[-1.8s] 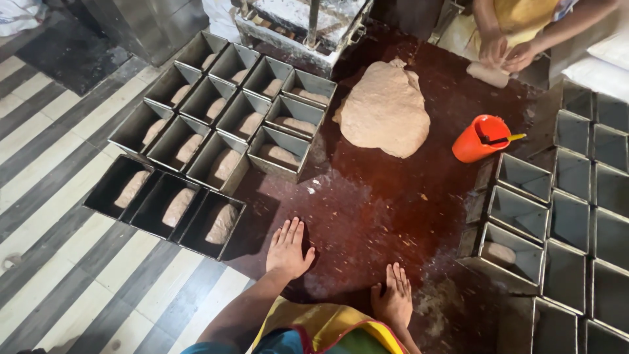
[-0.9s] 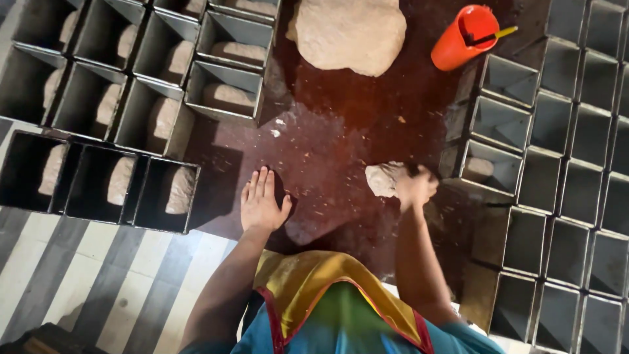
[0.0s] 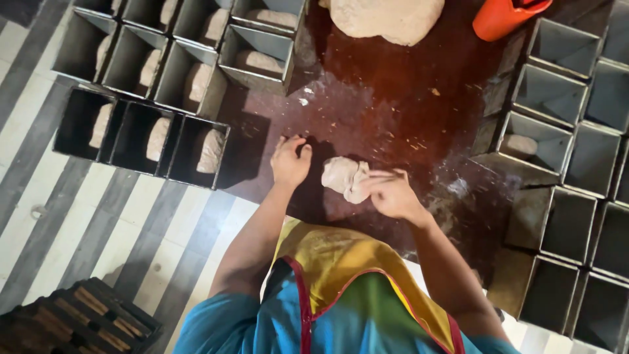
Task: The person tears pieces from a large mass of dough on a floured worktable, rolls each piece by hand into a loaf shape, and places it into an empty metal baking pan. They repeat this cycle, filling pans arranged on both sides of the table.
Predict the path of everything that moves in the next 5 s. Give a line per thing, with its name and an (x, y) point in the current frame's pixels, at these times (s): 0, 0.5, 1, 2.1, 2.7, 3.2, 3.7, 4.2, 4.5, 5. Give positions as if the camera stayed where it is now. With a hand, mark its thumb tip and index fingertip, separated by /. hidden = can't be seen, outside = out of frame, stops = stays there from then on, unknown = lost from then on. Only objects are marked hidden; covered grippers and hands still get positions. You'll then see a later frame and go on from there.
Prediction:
small dough piece: (346, 178) (346, 186) (350, 182) (334, 179) (342, 178) (347, 176) (370, 167) (368, 151) (368, 152) (365, 161)
left hand: (310, 148)/(304, 142) (325, 181)/(318, 166) (367, 169)/(360, 137) (396, 162)/(391, 133) (316, 156)/(302, 131) (320, 168)/(312, 149) (370, 163)/(363, 156) (394, 175)/(398, 136) (393, 165)/(397, 125) (362, 146)/(352, 111)
right hand: (374, 192)/(364, 187) (367, 192)/(372, 182) (380, 190)/(382, 176) (419, 177)/(412, 166) (369, 188)/(374, 183) (383, 183)/(382, 168) (390, 152)/(387, 144) (365, 134)/(366, 128) (367, 124)/(371, 126) (375, 146)/(397, 126)

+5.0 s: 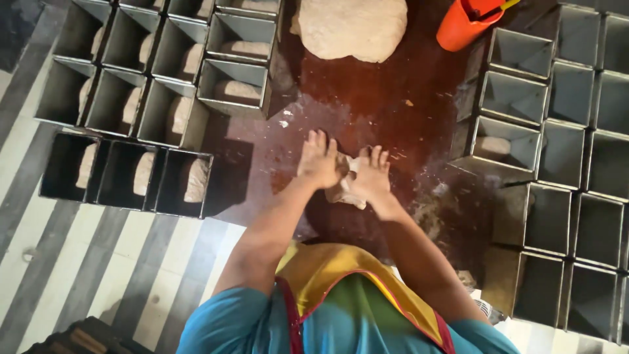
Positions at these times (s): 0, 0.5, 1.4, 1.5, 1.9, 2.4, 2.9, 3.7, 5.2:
small dough piece: (346, 183) (344, 187) (343, 211) (343, 200) (341, 190) (353, 194) (356, 204) (353, 160) (359, 152)
left hand: (344, 166)/(331, 133) (336, 217)/(343, 190) (339, 228)/(342, 189) (337, 240)/(342, 203) (335, 246)/(339, 198) (343, 204)/(347, 169) (349, 214)/(359, 192) (367, 180)/(368, 145) (364, 155)/(367, 135)
right hand: (357, 165)/(376, 145) (341, 219)/(351, 185) (346, 214)/(350, 190) (340, 230)/(349, 204) (336, 231)/(347, 198) (361, 192)/(360, 167) (365, 205)/(361, 196) (369, 152)/(376, 132) (358, 158)/(374, 135)

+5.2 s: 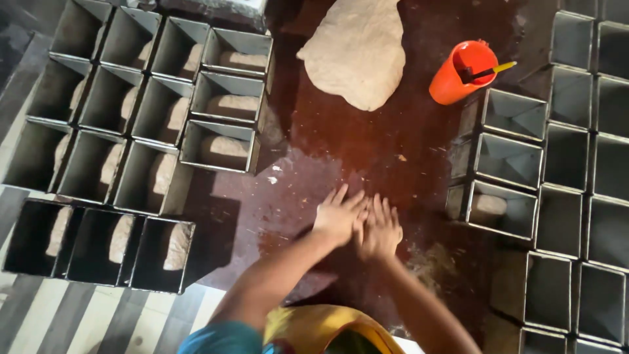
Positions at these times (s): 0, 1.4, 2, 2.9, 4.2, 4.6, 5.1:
small dough piece: (358, 217) (353, 207) (336, 223) outside (495, 167) (495, 167) (498, 173)
left hand: (362, 218)/(366, 198) (359, 203)/(348, 174) (316, 231)/(315, 218) (536, 339)/(565, 344) (452, 169)/(451, 158) (329, 239)/(315, 223) (334, 247)/(316, 226)
right hand: (356, 221)/(373, 198) (359, 206)/(370, 188) (350, 234)/(346, 214) outside (513, 171)/(513, 169) (520, 159)/(518, 158) (484, 167)/(500, 166)

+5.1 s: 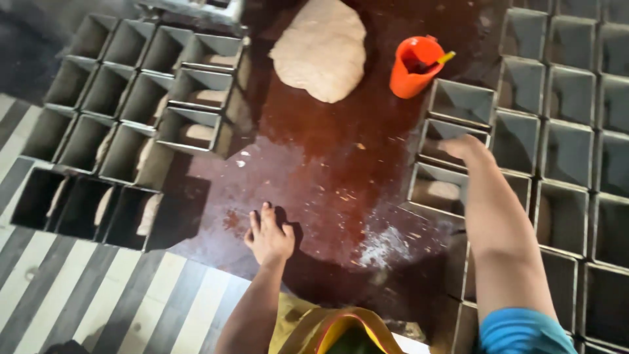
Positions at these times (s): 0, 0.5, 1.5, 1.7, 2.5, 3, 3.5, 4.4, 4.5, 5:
small dough piece: (441, 149) (402, 179) stops
small dough piece: hidden hidden hidden hidden (341, 172) (338, 168) (287, 246) (291, 237) (289, 239) (294, 229)
left hand: (285, 225)/(269, 206) (295, 238)/(287, 204) (272, 223)/(252, 200) (266, 221)/(245, 202) (266, 218)/(246, 198) (270, 221)/(251, 199) (270, 220)/(268, 207) (257, 246)/(269, 234) (259, 225)/(264, 212) (309, 190)/(304, 173)
right hand: (438, 147)/(457, 146) (323, 238)/(335, 216) (323, 249)/(332, 226) (323, 247)/(334, 223) (343, 225)/(346, 216) (328, 174)/(354, 158) (282, 272)/(281, 241) (311, 272)/(304, 254) (316, 269)/(311, 254) (336, 249)/(335, 242)

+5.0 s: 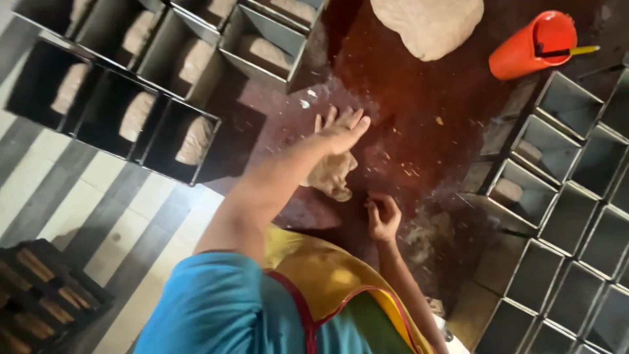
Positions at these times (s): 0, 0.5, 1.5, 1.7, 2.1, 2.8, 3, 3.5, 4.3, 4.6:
small dough piece: (330, 173) (329, 167) (331, 172) (328, 177) (323, 176) (346, 185) (355, 184) (349, 172) (355, 172) (354, 179)
left hand: (369, 138)/(362, 116) (395, 181)/(399, 146) (301, 177)/(296, 169) (304, 176)/(297, 161) (291, 174)/(282, 165) (323, 171)/(317, 160) (362, 202)/(362, 183) (386, 188)/(388, 148) (368, 152)/(373, 123) (351, 183)/(351, 160)
right hand: (371, 202)/(371, 195) (388, 193)/(387, 188) (338, 196)/(344, 194) (357, 196)/(363, 182) (347, 173)/(358, 167) (370, 197)/(375, 196) (382, 168)/(371, 169) (355, 139)/(359, 139) (387, 151)/(401, 140) (359, 182)/(370, 161)

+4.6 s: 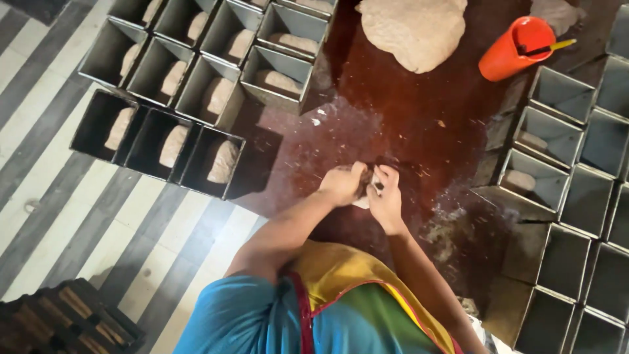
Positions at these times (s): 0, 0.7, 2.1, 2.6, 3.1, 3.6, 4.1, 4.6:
small dough piece: (366, 189) (354, 199) (361, 181) (380, 209) (353, 240) (335, 206) (361, 174) (349, 196)
left hand: (362, 190)/(361, 169) (358, 206)/(359, 185) (377, 186)/(365, 143) (377, 205)/(379, 189) (393, 245)/(391, 222) (351, 202)/(352, 182) (369, 157)/(376, 130) (353, 212)/(363, 190)
right hand: (369, 189)/(379, 169) (360, 179)/(357, 185) (378, 147)/(380, 133) unknown

